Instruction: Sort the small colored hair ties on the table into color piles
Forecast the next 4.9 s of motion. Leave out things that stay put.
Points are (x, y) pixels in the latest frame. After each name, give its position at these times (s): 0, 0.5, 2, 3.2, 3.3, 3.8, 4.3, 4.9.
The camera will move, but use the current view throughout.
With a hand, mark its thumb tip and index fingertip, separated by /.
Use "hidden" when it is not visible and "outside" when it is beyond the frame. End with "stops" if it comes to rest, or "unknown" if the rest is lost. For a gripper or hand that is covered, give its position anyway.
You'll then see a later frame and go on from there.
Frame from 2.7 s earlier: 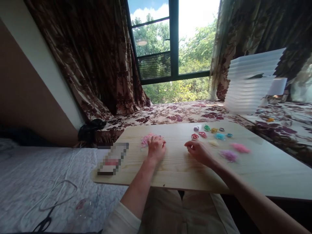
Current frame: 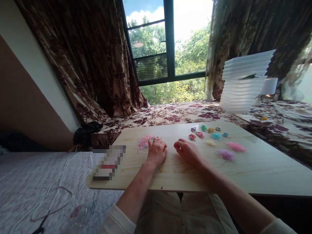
small translucent purple hair tie: (175, 146) (222, 154) hidden hidden hidden hidden hidden hidden
small light blue hair tie: hidden hidden hidden hidden hidden (148, 145) (167, 145) (170, 146)
left hand: (165, 147)/(166, 149) (165, 147)/(167, 149) (150, 141)/(151, 143) (145, 148)/(146, 152) (145, 148)/(147, 152) (147, 148)/(149, 151) (165, 146)/(167, 147) (167, 146)/(169, 147)
right hand: (176, 145)/(174, 148) (225, 152)/(222, 153) (177, 143)/(175, 144) (177, 143)/(175, 145) (177, 143)/(175, 145) (176, 143)/(174, 145) (175, 145)/(172, 145) (173, 147)/(170, 145)

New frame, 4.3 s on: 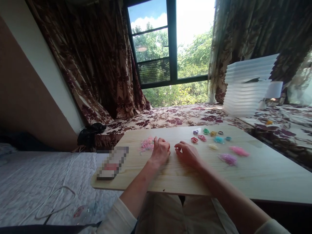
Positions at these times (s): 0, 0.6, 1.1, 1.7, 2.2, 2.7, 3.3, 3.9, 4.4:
small light blue hair tie: (170, 148) (172, 149) (177, 148) (234, 149) (222, 146) (218, 139) hidden hidden hidden
left hand: (168, 148)/(170, 150) (170, 148)/(171, 150) (167, 148)/(170, 147) (167, 148)/(170, 147) (167, 148)/(170, 148) (166, 148)/(170, 148) (166, 149)/(169, 150) (138, 147)/(140, 150) (139, 152)/(141, 155)
right hand: (177, 148)/(175, 148) (175, 149)/(173, 148) (178, 146)/(176, 150) (235, 149)/(232, 151) (224, 145)/(221, 148) (218, 140)/(216, 140) (173, 146)/(171, 147) stops

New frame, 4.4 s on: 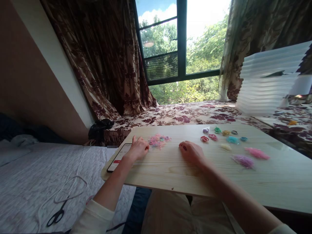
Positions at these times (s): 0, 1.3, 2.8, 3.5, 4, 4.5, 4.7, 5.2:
small teal hair tie: (149, 148) (170, 144) (181, 146) (239, 137) (235, 134) hidden hidden hidden
left hand: (146, 148)/(149, 152) (168, 145)/(169, 147) (172, 146)/(176, 141) (171, 145)/(175, 143) (170, 145)/(173, 143) (160, 142)/(162, 142) (150, 142)/(153, 143) (151, 146)/(153, 148)
right hand: (181, 145)/(179, 147) (181, 146)/(179, 147) (183, 145)/(180, 147) (239, 136)/(237, 138) (236, 134)/(233, 134) (183, 148)/(180, 151) stops

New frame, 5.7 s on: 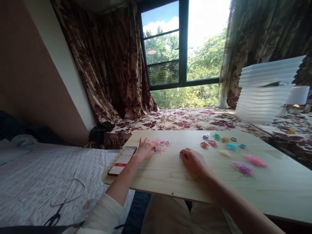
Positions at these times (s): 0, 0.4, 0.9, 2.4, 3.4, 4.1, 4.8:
small translucent purple hair tie: hidden hidden hidden hidden (154, 151) (175, 155) (211, 162)
left hand: (153, 149)/(156, 151) (154, 148)/(156, 151) (156, 145)/(157, 149) (160, 143)/(162, 145) (153, 151)/(154, 155) (173, 156)/(174, 158) (172, 154)/(175, 155)
right hand: (182, 153)/(180, 155) (182, 154)/(180, 156) (182, 154)/(180, 156) (183, 154)/(180, 156) (183, 154)/(180, 155) (181, 156)/(177, 154) (214, 160)/(211, 163)

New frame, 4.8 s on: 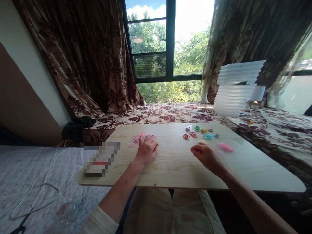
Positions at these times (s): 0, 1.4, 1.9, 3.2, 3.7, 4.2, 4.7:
left hand: (156, 146)/(159, 147) (146, 143)/(144, 145) (143, 141)/(144, 143) (144, 135)/(145, 135) (147, 136)/(149, 137) (146, 134)/(148, 136) (147, 132)/(148, 132)
right hand: (194, 149)/(192, 152) (170, 143)/(167, 144) stops

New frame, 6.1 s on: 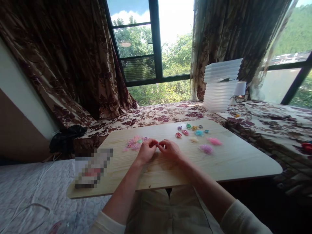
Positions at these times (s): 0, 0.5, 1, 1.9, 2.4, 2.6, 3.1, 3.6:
small lavender hair tie: (157, 144) (158, 142) (157, 143) (178, 128) stops
left hand: (156, 146)/(159, 144) (158, 145)/(159, 143) (158, 144)/(159, 142) (152, 144)/(154, 140) (151, 143)/(155, 141) (151, 143)/(155, 141) (152, 146)/(155, 146) (134, 140)/(137, 141)
right hand: (159, 146)/(158, 147) (159, 145)/(156, 144) (159, 145)/(157, 146) (179, 129)/(178, 129) (181, 125)/(178, 126) (181, 126)/(178, 127) (158, 135)/(156, 137) (158, 144)/(156, 147)

